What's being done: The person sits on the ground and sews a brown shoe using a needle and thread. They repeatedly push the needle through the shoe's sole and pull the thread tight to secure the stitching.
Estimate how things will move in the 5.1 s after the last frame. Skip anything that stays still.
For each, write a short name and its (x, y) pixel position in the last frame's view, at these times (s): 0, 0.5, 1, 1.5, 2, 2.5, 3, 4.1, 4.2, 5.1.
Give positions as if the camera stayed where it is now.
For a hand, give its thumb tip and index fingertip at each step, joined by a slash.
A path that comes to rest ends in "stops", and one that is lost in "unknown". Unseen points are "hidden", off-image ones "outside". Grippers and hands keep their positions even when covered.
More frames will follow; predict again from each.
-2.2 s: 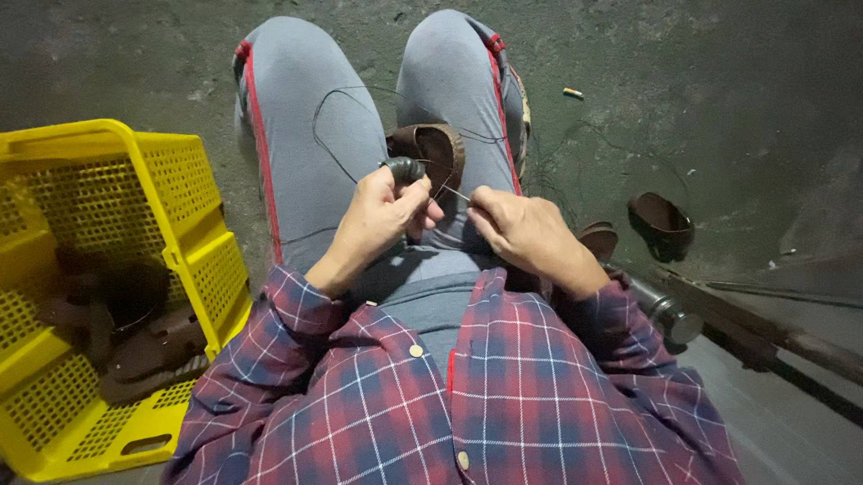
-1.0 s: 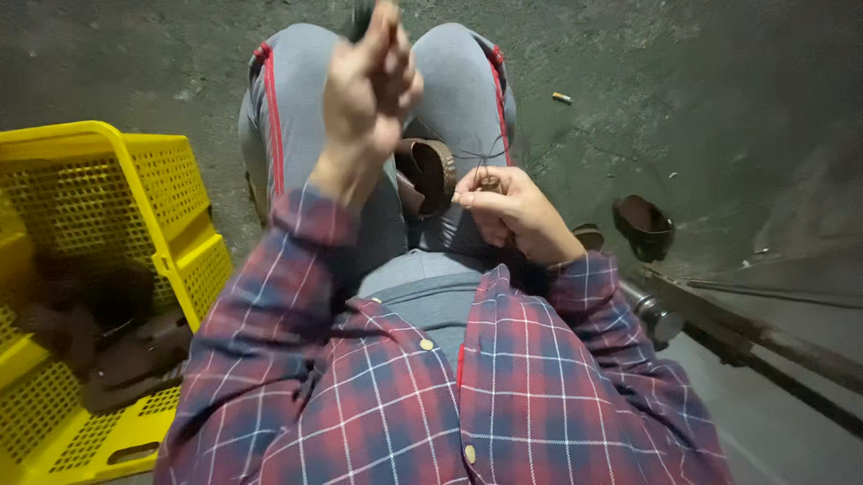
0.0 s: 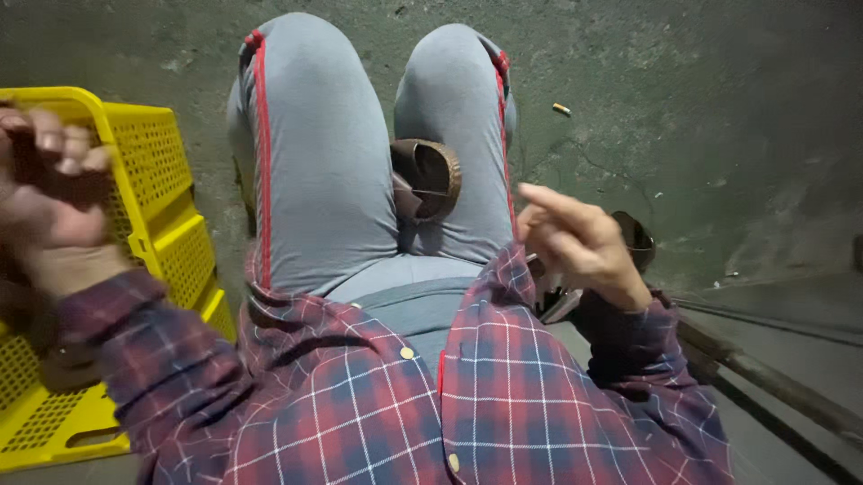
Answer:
wooden-handled sewing awl: (537, 224) (505, 208) (503, 213) (493, 203) (497, 202) (566, 224) (519, 221) (536, 217) (531, 214) (499, 192)
black thread: (391, 189) (393, 189) (297, 187) (304, 188) (310, 192) (312, 193) (327, 191) (343, 187) (519, 171) (485, 107)
left hand: (17, 128)/(29, 137) (354, 162)/(356, 135) (459, 174)/(428, 156) (447, 186)/(419, 176) (444, 198)/(448, 187) (447, 194)/(441, 177) (428, 223)/(416, 220) (440, 194)/(440, 204) (439, 190)/(440, 194) (377, 84)/(381, 105)
right hand: (537, 231)/(513, 194) (496, 217)/(465, 188) (511, 227)/(468, 190) (492, 216)/(465, 192) (496, 216)/(464, 190) (549, 249)/(518, 211) (486, 223)/(483, 216) (527, 209)/(504, 198) (675, 151)/(642, 159) (471, 204)/(475, 212)

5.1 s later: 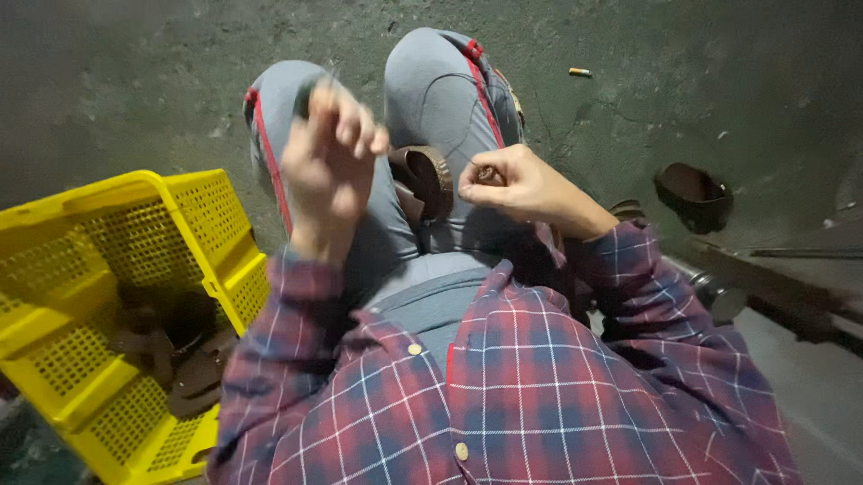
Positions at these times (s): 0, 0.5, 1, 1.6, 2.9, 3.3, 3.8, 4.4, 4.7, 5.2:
wooden-handled sewing awl: (487, 174) (492, 173) (498, 186) (482, 183) (491, 201) (493, 201) (502, 213) (520, 222) (482, 246) (519, 206)
black thread: (445, 94) (437, 101) (341, 202) (288, 206) (318, 196) (312, 217) (320, 220) (331, 225) (328, 225) (324, 226)
left hand: (325, 104)/(337, 121) (399, 105)/(404, 101) (175, 211)/(169, 222) (429, 167)/(407, 152) (439, 214)/(412, 214) (436, 227)/(441, 221) (444, 221)/(441, 195) (445, 237)/(431, 232) (451, 230)/(447, 235) (427, 223)/(433, 236)
right hand: (461, 191)/(467, 199) (453, 195)/(458, 199) (490, 200)/(455, 179) (481, 195)/(447, 178) (490, 216)/(464, 196) (490, 211)/(465, 199) (514, 220)/(468, 204) (489, 229)/(482, 222) (480, 248)/(465, 243) (517, 199)/(497, 196)

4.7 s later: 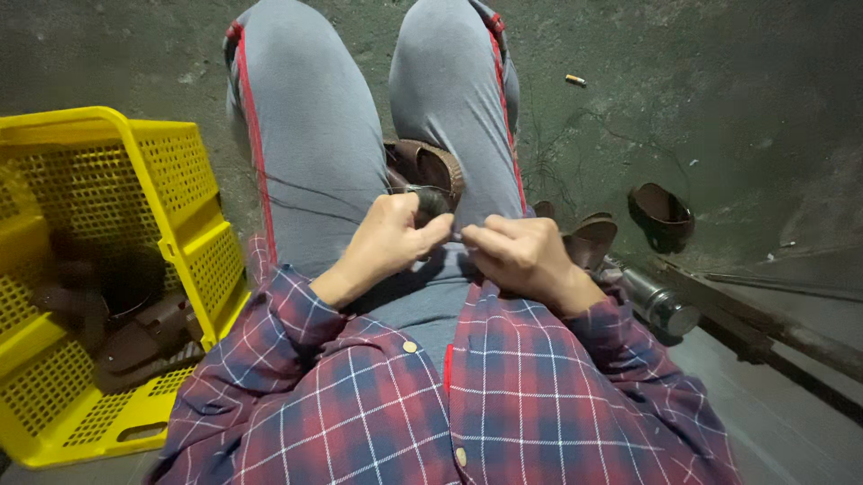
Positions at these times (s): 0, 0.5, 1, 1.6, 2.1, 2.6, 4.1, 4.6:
wooden-handled sewing awl: (479, 240) (523, 202) (505, 198) (483, 192) (496, 210) (502, 203) (486, 195) (495, 194)
black thread: (317, 198) (314, 198) (315, 149) (431, 171) (427, 175) (397, 205) (294, 188) (297, 196)
left hand: (448, 219)/(441, 224) (426, 208)/(430, 223) (418, 194)/(419, 180) (379, 55)/(387, 92) (417, 100)/(413, 145) (141, 118)/(187, 137) (427, 201)/(407, 191) (429, 231)/(436, 224)
right hand: (475, 242)/(462, 235) (523, 195)/(501, 190) (641, 120)/(602, 105) (449, 210)/(459, 216) (464, 228)/(469, 232) (496, 215)/(463, 185) (485, 206)/(463, 193) (488, 203)/(465, 190)

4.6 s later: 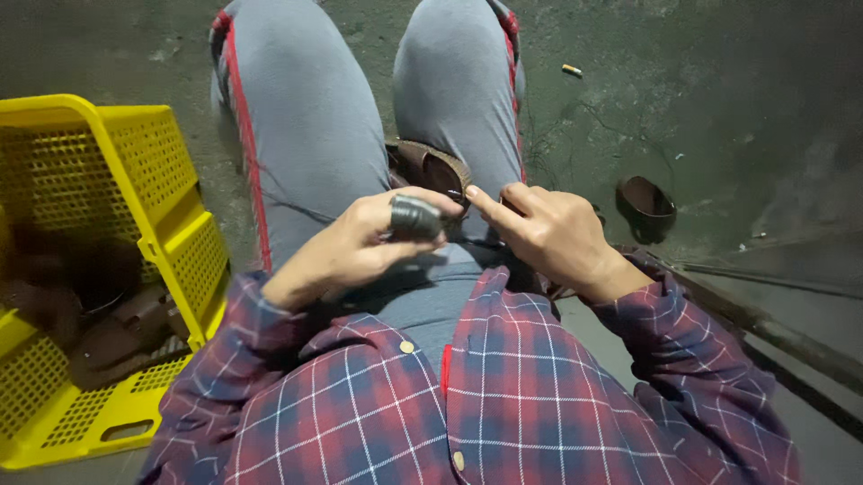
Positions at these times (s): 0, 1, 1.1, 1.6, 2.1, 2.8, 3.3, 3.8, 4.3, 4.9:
wooden-handled sewing awl: (503, 202) (506, 206) (505, 207) (497, 201) (511, 206) (523, 220) (493, 217) (478, 215) (800, 124) (509, 198)
black thread: (297, 205) (309, 205) (310, 206) (306, 205) (309, 203) (320, 205) (313, 204) (310, 206) (293, 193) (459, 186)
left hand: (438, 244)/(445, 237) (443, 211)/(441, 186) (446, 211)/(443, 186) (435, 219)/(432, 194) (444, 207)/(440, 175) (441, 225)/(432, 228) (445, 207)/(443, 229) (437, 204)/(438, 217) (418, 187)/(430, 184) (421, 177)/(424, 187)
right hand: (495, 211)/(472, 197) (504, 218)/(467, 201) (502, 218)/(467, 199) (493, 209)/(466, 197) (527, 223)/(484, 197) (490, 223)/(486, 216) (488, 233)/(479, 211) (488, 232)/(479, 213) (815, 53)/(794, 61) (480, 210)/(487, 206)

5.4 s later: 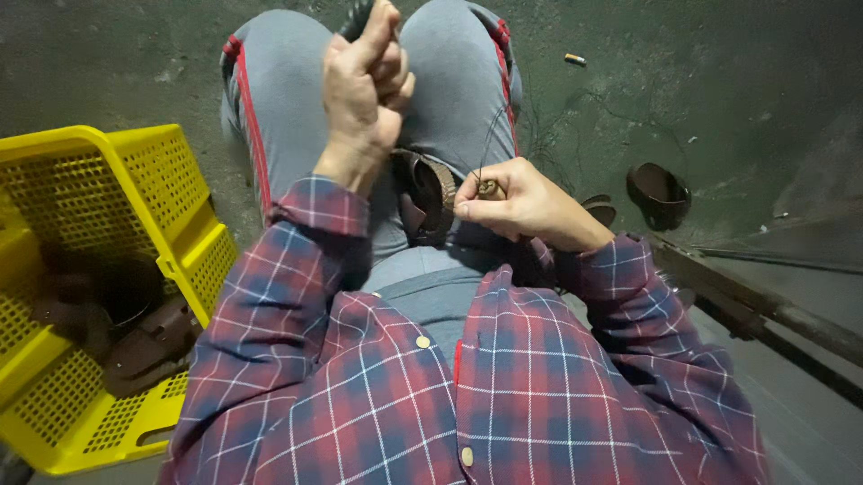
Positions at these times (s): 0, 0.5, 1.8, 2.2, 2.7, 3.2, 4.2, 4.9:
brown shoe: (427, 193) (427, 193) (448, 195) (443, 199) (408, 171) (439, 179) (453, 169) (454, 177)
wooden-handled sewing awl: (488, 187) (559, 195) (513, 200) (512, 202) (494, 237) (491, 215) (509, 220) (516, 229)
black thread: (465, 164) (433, 171) (296, 216) (296, 216) (302, 212) (309, 207) (321, 223) (328, 203)
left hand: (389, 7)/(401, 30) (260, 207)/(282, 190) (460, 186)/(429, 178) (467, 184)/(433, 173) (476, 209)/(455, 214) (423, 231)/(406, 227) (456, 206)/(454, 193) (435, 229)/(420, 229)
right hand: (455, 212)/(463, 217) (518, 213)/(506, 174) (527, 213)/(487, 199) (525, 219)/(483, 197) (497, 246)/(477, 230) (485, 225)/(467, 206) (510, 238)/(480, 205) (482, 237)/(481, 231)

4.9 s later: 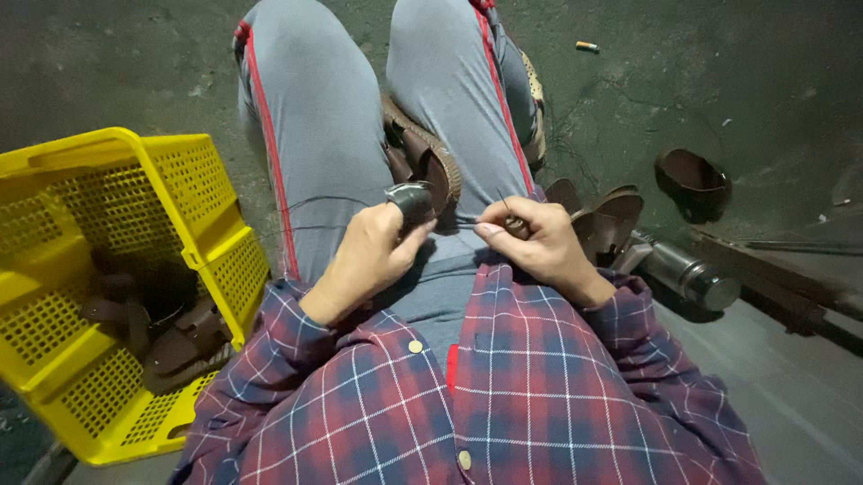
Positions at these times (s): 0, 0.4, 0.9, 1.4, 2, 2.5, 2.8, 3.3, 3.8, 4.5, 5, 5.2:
wooden-handled sewing awl: (515, 224) (474, 222) (466, 221) (814, 110) (496, 198) (496, 208) (563, 196) (556, 187) (495, 213) (513, 214) (508, 209) (499, 210)
black thread: (324, 202) (319, 205) (318, 204) (322, 167) (470, 146) (460, 160) (306, 180) (331, 171) (328, 161) stops
left hand: (431, 225)/(417, 226) (437, 214)/(436, 227) (425, 200)/(428, 212) (409, 199)/(424, 178) (390, 135)/(402, 143) (445, 64)/(446, 87) (395, 191)/(416, 184) (109, 119)/(104, 111) (453, 222)/(445, 169) (467, 224)/(460, 180) (475, 221)/(465, 179) (465, 222)/(453, 187)
right hand: (481, 233)/(479, 227) (476, 237)/(465, 213) (476, 236)/(463, 216) outside/(857, 35) (463, 213)/(473, 216) (461, 226)/(470, 234) (526, 204)/(518, 183) (522, 226)/(512, 179) (494, 233)/(468, 203) (516, 230)/(479, 203) (510, 223)/(479, 208) (495, 223)/(473, 209)

